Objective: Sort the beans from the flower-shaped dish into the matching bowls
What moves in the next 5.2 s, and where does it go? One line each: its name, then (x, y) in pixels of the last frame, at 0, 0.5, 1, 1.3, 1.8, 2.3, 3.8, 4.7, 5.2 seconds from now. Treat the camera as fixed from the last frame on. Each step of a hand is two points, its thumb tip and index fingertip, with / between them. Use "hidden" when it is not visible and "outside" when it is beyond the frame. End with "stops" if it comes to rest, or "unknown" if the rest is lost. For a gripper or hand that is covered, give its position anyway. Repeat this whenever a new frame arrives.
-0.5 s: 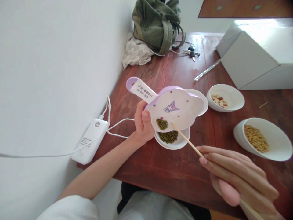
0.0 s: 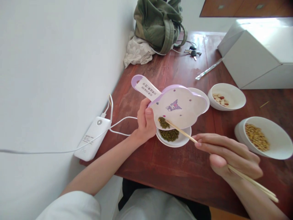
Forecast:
purple and white flower-shaped dish: (176, 108) (177, 109) (178, 109) (177, 109) (179, 110) (179, 112) outside (168, 59) (153, 87)
pair of wooden chopsticks: (217, 158) (223, 154) (224, 157) (223, 153) (229, 151) (224, 147) outside outside outside
left hand: (148, 113)/(155, 98) (149, 113)/(157, 98) (148, 116)/(157, 98) (147, 116)/(156, 99) (150, 119)/(158, 101) (150, 122)/(158, 104) outside (165, 61)/(162, 61) (149, 86)/(143, 87)
right hand: (206, 158)/(196, 145) (225, 161)/(206, 146) (239, 162)/(208, 154) (225, 155)/(202, 146) (226, 146)/(203, 143) (232, 145)/(206, 144) outside outside unknown

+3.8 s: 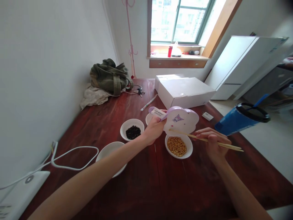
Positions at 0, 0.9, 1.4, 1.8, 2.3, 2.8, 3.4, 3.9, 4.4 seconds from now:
purple and white flower-shaped dish: (180, 121) (103, 109) (104, 126) (110, 125) (115, 122) stops
pair of wooden chopsticks: (208, 141) (204, 138) (201, 139) (200, 140) (119, 167) (115, 160) (116, 157) stops
left hand: (173, 116)/(172, 113) (97, 113)/(98, 111) (98, 127)/(94, 128) (105, 132)/(96, 127) (102, 132)/(103, 133) (96, 134)/(89, 148) (93, 136)/(84, 152) (94, 132)/(86, 148) (95, 131)/(86, 144)
right hand: (209, 135)/(197, 139) (221, 128)/(206, 137) unknown

